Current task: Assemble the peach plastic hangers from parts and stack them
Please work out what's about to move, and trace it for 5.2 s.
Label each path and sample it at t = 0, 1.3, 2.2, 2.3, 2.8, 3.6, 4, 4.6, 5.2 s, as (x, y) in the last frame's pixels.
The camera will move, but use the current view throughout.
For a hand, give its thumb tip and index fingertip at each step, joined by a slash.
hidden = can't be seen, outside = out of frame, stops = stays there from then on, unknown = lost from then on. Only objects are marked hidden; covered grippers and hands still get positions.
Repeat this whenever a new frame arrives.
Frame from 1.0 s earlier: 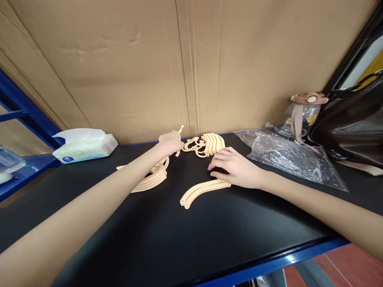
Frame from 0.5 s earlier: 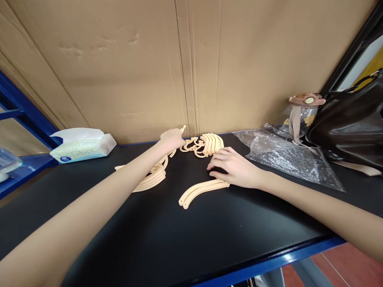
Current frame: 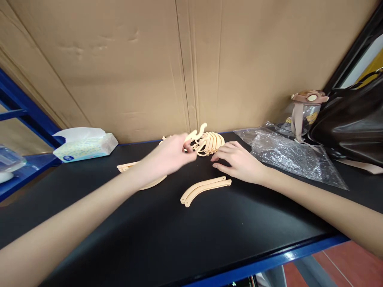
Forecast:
short peach hanger end piece with notch: (199, 133) (193, 175) (196, 174) (195, 174) (190, 181) (192, 180) stops
short peach hanger end piece with notch: (191, 136) (191, 171) (194, 168) (194, 168) (189, 178) (191, 178) stops
left hand: (194, 154)/(190, 153) (184, 179)/(184, 182) (191, 180)/(195, 177) (192, 179)/(194, 176) (170, 186)/(176, 153) (133, 185)/(148, 164) (134, 185)/(152, 163) (137, 186)/(151, 163) (146, 181)/(154, 151)
right hand: (214, 165)/(214, 164) (209, 167)/(201, 165) (207, 174)/(203, 172) (208, 174)/(204, 173) (208, 170)/(204, 170) (210, 169)/(206, 169) (209, 170)/(206, 170) (209, 170)/(205, 170) (210, 154)/(208, 155)

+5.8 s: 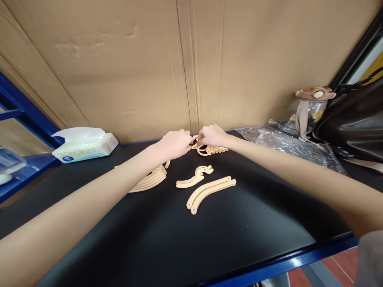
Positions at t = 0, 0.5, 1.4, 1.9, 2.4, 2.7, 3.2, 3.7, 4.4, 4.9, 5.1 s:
peach plastic hanger hook: (200, 143) (196, 129) (216, 166) (220, 165) (224, 158) (221, 164) (220, 168) (221, 162) (222, 168) (220, 173) (222, 174)
long curved peach hanger arm: (211, 191) (211, 191) (211, 191) (211, 191) (211, 191) (227, 206) (207, 215) (188, 194) (181, 196) (184, 202) (185, 202)
left hand: (190, 145)/(189, 148) (193, 147)/(190, 150) (199, 176)/(207, 172) (208, 197)/(208, 182) (200, 217)/(189, 210) (196, 206)/(190, 210) (199, 175)/(198, 182) (201, 177)/(203, 188) (209, 200)/(198, 208) (201, 210)/(200, 217) (204, 211)/(205, 217)
right hand: (198, 143)/(201, 143) (198, 135)/(199, 138) (221, 173)/(218, 171) (221, 181)/(208, 175) (224, 160)/(220, 161) (222, 163)/(218, 163) (221, 167)/(216, 168) (218, 173)/(215, 172) (222, 187)/(219, 181) (224, 194)/(216, 188) (224, 195)/(217, 190)

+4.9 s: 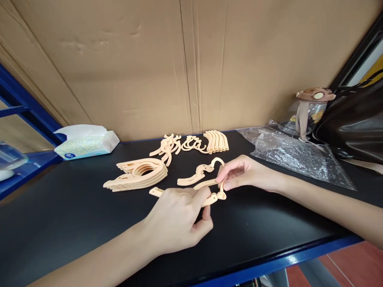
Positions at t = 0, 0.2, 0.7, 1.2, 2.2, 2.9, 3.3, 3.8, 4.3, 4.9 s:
peach plastic hanger hook: (222, 169) (224, 171) (224, 170) (223, 169) (224, 165) (220, 168) (198, 156) (192, 154) (197, 157) (201, 158)
long curved peach hanger arm: (186, 199) (187, 198) (190, 200) (187, 201) (205, 196) (183, 204) (188, 204) (178, 202) (182, 206) (181, 211)
long curved peach hanger arm: (206, 183) (206, 183) (206, 183) (206, 183) (206, 183) (206, 183) (206, 183) (214, 186) (215, 188) (219, 182)
left hand: (203, 206)/(202, 212) (205, 207)/(206, 212) (211, 205)/(211, 203) (208, 202)/(207, 200) (207, 198)/(212, 188) (214, 196)/(209, 206) (208, 177)/(201, 187) (200, 170)/(195, 179) (203, 174)/(208, 177) (206, 177)/(213, 178)
right hand: (225, 191)/(218, 184) (225, 191)/(218, 186) (225, 190)/(221, 188) (220, 188)/(218, 187) (218, 184)/(216, 185) (218, 194)/(212, 194) (218, 189)/(208, 180) (223, 183)/(216, 187) (219, 192)/(221, 193) (219, 188)/(219, 185)

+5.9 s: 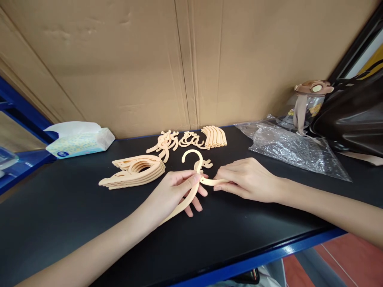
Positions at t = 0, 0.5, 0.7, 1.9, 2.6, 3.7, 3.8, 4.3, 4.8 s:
peach plastic hanger hook: (198, 155) (202, 159) (199, 158) (215, 170) (223, 175) hidden hidden (225, 157) (222, 155)
long curved peach hanger arm: (181, 206) (188, 202) (187, 204) (223, 195) (225, 186) (222, 182) stops
long curved peach hanger arm: (217, 182) (219, 184) (220, 183) (213, 163) (217, 171) (220, 165) (221, 163) (228, 153) (227, 149)
short peach hanger end piece with notch: (192, 175) (192, 175) (192, 175) (192, 175) (200, 167) (193, 172) (192, 172) (196, 166) (191, 166)
left hand: (206, 174)/(208, 187) (209, 178)/(206, 197) (210, 181)/(207, 194) (210, 202)/(207, 200) (199, 183)/(203, 178) (186, 177)/(193, 171) (186, 177)/(194, 163) (185, 174)/(195, 170) (188, 176)/(188, 178)
right hand: (217, 188)/(219, 186) (218, 189)/(224, 188) (218, 190)/(223, 186) (225, 163)/(223, 168) (225, 168)/(219, 172) (222, 184)/(224, 186) (222, 182)/(223, 183) stops

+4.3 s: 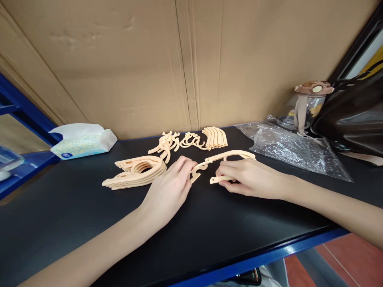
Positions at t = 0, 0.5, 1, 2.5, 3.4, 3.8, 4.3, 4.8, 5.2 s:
peach plastic hanger hook: (226, 158) (223, 156) (222, 156) (218, 160) (218, 160) (217, 164) (216, 168) stops
long curved peach hanger arm: (223, 179) (223, 180) (221, 181) (217, 189) (217, 189) (217, 190) (222, 188) stops
long curved peach hanger arm: (229, 153) (228, 149) (226, 149) (223, 151) (222, 152) (221, 156) (221, 161) (220, 163) (219, 160)
short peach hanger end piece with notch: (197, 167) (193, 166) (199, 182) (202, 194) (203, 194) hidden hidden hidden hidden
left hand: (187, 175)/(196, 170) (190, 176)/(190, 179) (202, 182)/(194, 191) (212, 196)/(201, 190) (206, 197)/(197, 195) (206, 196)/(197, 197) (205, 196)/(194, 198) (207, 200)/(196, 199) (206, 198)/(197, 201)
right hand: (223, 181)/(223, 183) (223, 183)/(222, 184) (221, 184)/(218, 183) (219, 193)/(217, 192) (219, 194)/(218, 193) (220, 193)/(219, 194) (218, 197)/(221, 194) stops

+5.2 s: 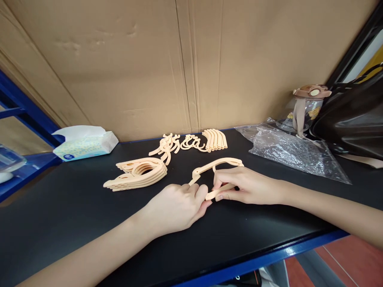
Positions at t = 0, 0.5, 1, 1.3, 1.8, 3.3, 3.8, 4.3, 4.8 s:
peach plastic hanger hook: (215, 169) (215, 164) (221, 176) (218, 175) (219, 176) (231, 189) (225, 191) (227, 200) (226, 192)
long curved peach hanger arm: (223, 190) (221, 188) (223, 188) (223, 190) (227, 196) (235, 205) (234, 211) (232, 209) (232, 213)
long curved peach hanger arm: (219, 162) (218, 156) (216, 169) (214, 168) (215, 169) (227, 172) (225, 175) (222, 179) (219, 175)
left hand: (206, 199)/(197, 202) (206, 198)/(198, 202) (201, 192)/(196, 194) (202, 195)/(197, 198) (206, 205)/(199, 208) (211, 213)/(204, 210) (210, 217)/(221, 198) (208, 216)/(225, 196) (204, 222)/(218, 214)
right hand: (217, 199)/(222, 196) (218, 196)/(217, 193) (221, 173)/(221, 175) (220, 173)/(218, 176) (220, 174)/(220, 179) (229, 176)/(226, 177) (222, 180)/(220, 176) (218, 182)/(215, 182) (217, 176)/(213, 176)

